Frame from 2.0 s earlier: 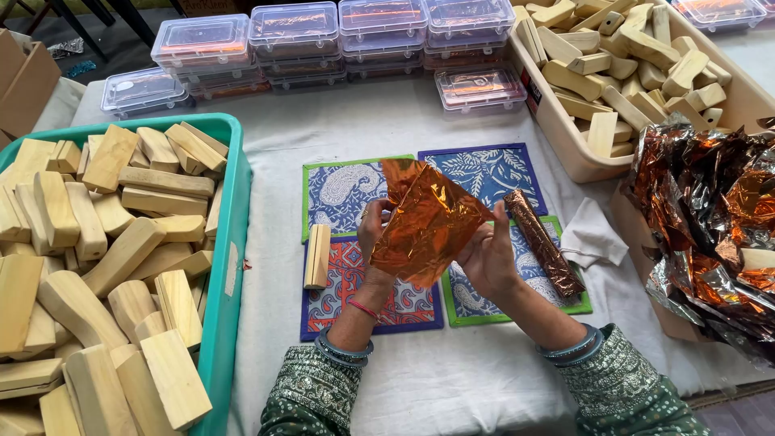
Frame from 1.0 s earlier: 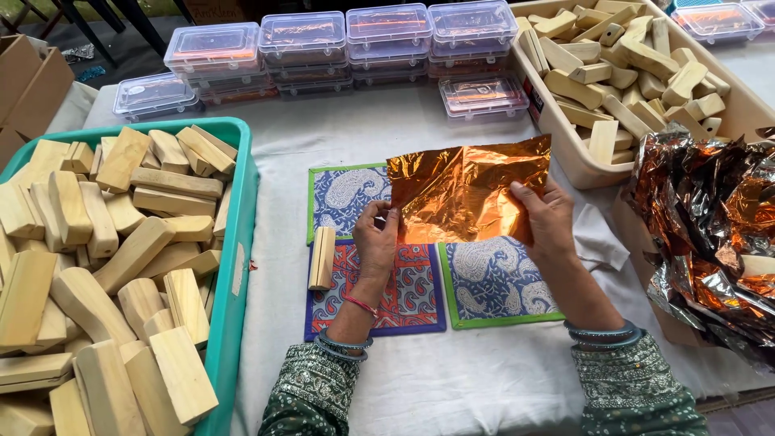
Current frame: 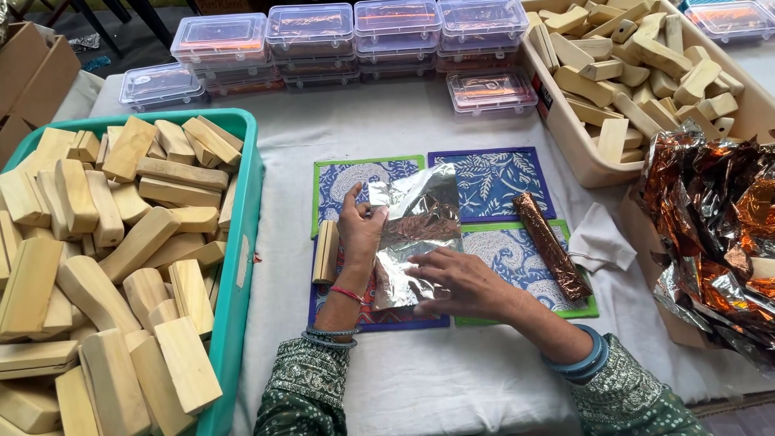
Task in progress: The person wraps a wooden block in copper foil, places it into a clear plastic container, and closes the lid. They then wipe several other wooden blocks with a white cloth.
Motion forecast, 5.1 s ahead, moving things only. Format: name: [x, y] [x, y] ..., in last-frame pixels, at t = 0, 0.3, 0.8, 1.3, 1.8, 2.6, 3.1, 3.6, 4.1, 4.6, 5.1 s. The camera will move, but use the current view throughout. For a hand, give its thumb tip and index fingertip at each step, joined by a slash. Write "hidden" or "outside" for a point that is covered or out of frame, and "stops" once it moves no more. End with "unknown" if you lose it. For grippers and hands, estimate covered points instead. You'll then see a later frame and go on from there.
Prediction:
copper and silver foil sheet: [415, 236] [411, 236] [421, 232] [419, 233] [410, 231] [429, 245] [429, 244] [430, 245] [427, 248] [417, 252] [419, 250]
pale wooden block: [326, 252] [326, 252] [326, 252] [326, 252] [326, 253] [415, 197] [413, 202] [412, 204] [415, 200] [430, 200] [430, 204]
left hand: [386, 208]/[360, 183] [380, 202]/[360, 176] [432, 235]/[421, 208] [428, 245]/[425, 209] [436, 252]/[424, 209] [437, 245]/[423, 211] [442, 250]/[417, 241] [438, 252]/[419, 242] [436, 244]/[418, 240] [421, 213]/[424, 183] [420, 212]/[420, 190]
right hand: [423, 298]/[410, 269] [425, 265]/[419, 242] [436, 249]/[437, 226] [365, 248]/[345, 237] [335, 246]/[327, 238] [418, 207]/[417, 191] [413, 208]/[413, 195] [419, 188]/[417, 174] [429, 190]/[428, 186] [444, 190]/[446, 188] [444, 189]/[443, 186]

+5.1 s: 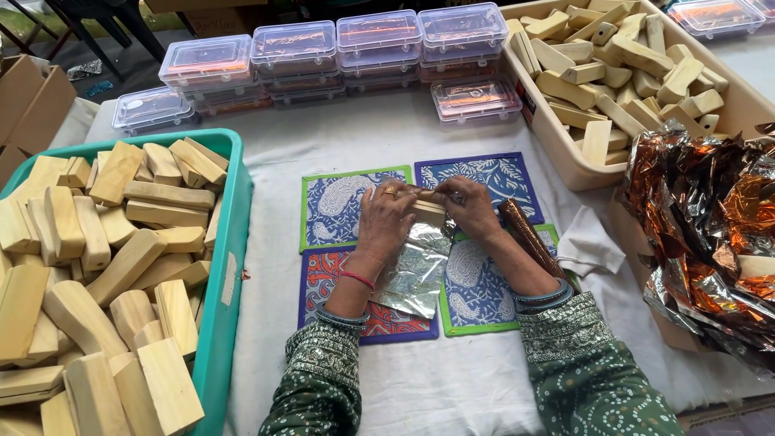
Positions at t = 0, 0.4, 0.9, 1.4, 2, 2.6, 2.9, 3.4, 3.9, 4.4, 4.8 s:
copper and silver foil sheet: [415, 258] [413, 256] [418, 253] [406, 250] [405, 226] [405, 244] [408, 243] [403, 241] [404, 237] [394, 231] [398, 229]
left hand: [415, 220]/[414, 198] [411, 215]/[418, 187] [406, 211]/[413, 194] [393, 187]/[389, 185] [401, 215]/[399, 204] [402, 214]/[397, 204] [402, 215]/[396, 208] [401, 217]/[401, 185] [395, 218]/[398, 185] [446, 278]/[440, 249] [418, 240]/[403, 222]
right hand: [437, 196]/[437, 193] [432, 207]/[430, 203] [440, 192]/[442, 191] [431, 207]/[433, 204] [431, 212]/[432, 205] [429, 214]/[434, 207] [429, 202]/[430, 191] [427, 214]/[429, 206] [424, 219]/[421, 202] [422, 215]/[422, 200] [421, 213]/[421, 194]

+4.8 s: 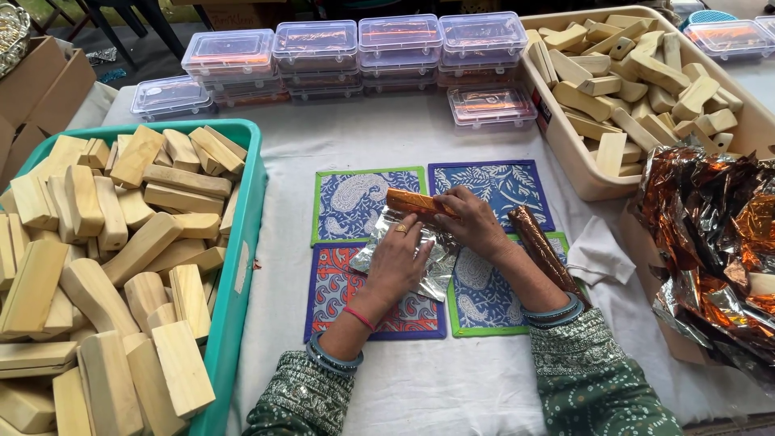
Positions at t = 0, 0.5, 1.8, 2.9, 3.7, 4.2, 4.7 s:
left hand: [432, 242]/[417, 223] [413, 233]/[406, 219] [427, 269]/[415, 247] [432, 275]/[423, 254] [444, 286]/[433, 268] stops
right hand: [436, 216]/[437, 197] [433, 223]/[435, 203] [429, 222]/[430, 214] [428, 225]/[432, 224] [426, 233]/[428, 214] [423, 231]/[428, 216] [422, 235]/[421, 218]

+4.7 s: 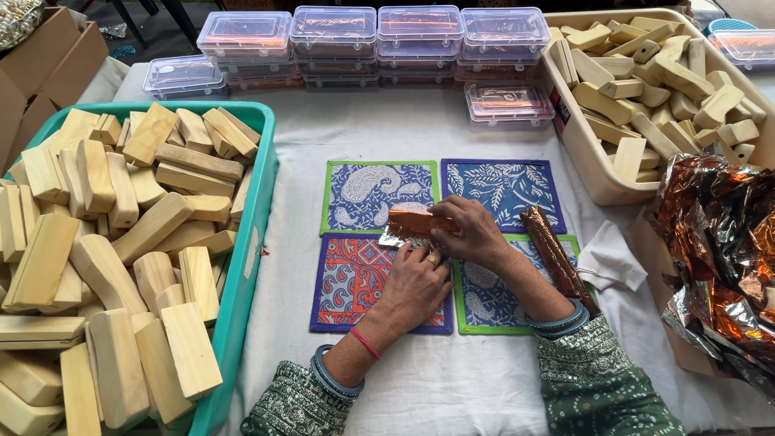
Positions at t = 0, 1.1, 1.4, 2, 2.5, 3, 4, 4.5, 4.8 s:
copper and silver foil sheet: [418, 226] [412, 240] [414, 241] [370, 258] [360, 275] [375, 277] [379, 274] [367, 278] [367, 278]
left hand: [452, 283]/[443, 267] [395, 225]/[390, 207] [408, 253]/[411, 221] [354, 272]/[347, 257] [340, 286]/[330, 269] [362, 288]/[358, 269] [403, 264]/[398, 234] [413, 243]/[410, 220] [416, 240]/[414, 230]
right hand: [433, 231]/[433, 214] [427, 252]/[425, 233] [426, 253]/[421, 234] [401, 259]/[396, 242] [389, 279]/[390, 262] [393, 290]/[394, 270] [394, 280]/[397, 243] [486, 257]/[485, 237] outside

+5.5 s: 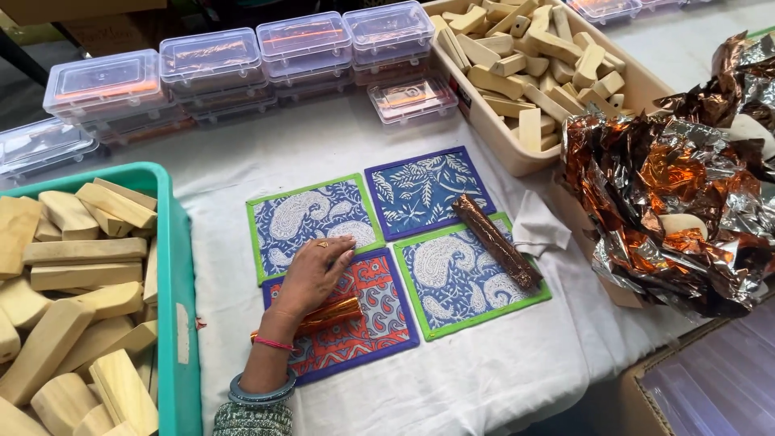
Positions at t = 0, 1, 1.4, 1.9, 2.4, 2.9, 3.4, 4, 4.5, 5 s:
clear plastic container with hinged lid: hidden hidden [421, 200] [376, 186] [354, 181] [364, 213] [366, 216] [357, 220] [350, 223] [369, 227]
left hand: [350, 255]/[352, 246] [350, 259]/[352, 246] [350, 251]/[349, 235] [337, 220]/[331, 207] [340, 228]/[320, 196] [357, 254]/[323, 197] [351, 250]/[318, 204] [360, 251]/[306, 192] [367, 257]/[299, 188] [348, 231]/[299, 184]

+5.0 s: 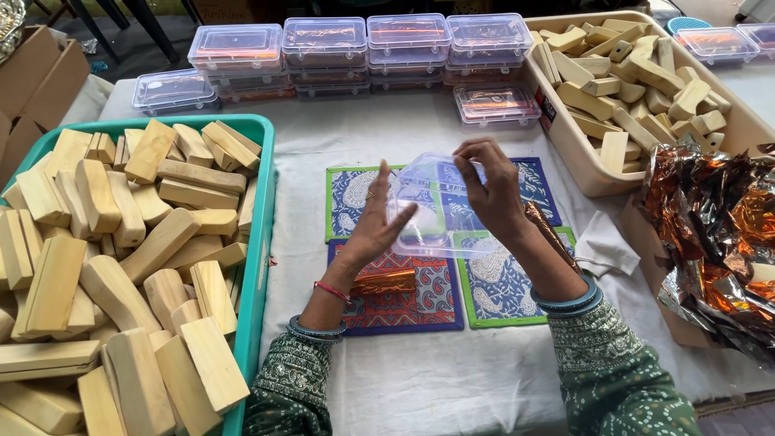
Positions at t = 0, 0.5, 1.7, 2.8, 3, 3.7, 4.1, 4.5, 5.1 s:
clear plastic container with hinged lid: [441, 212] [420, 213] [434, 212] [428, 187] [404, 174] [394, 171] [395, 169] [404, 177] [357, 160]
small white cloth: [608, 248] hidden [460, 127] [399, 169] [443, 178] [418, 180] [388, 242] [419, 199] [372, 256]
left hand: [418, 213]/[381, 162] [379, 179]/[389, 182] [402, 188]/[418, 181] [379, 183]/[391, 163] [362, 172]/[372, 149] [353, 173]/[365, 155] [343, 173]/[352, 155] [360, 182]/[368, 164] [299, 174]/[312, 160]
right hand: [457, 157]/[460, 161] [563, 204]/[556, 184] [446, 153]/[443, 139] [407, 189]/[406, 177] [450, 187]/[450, 177] [423, 179]/[423, 171] [404, 238]/[388, 237] [427, 204]/[426, 203] [387, 251]/[379, 256]

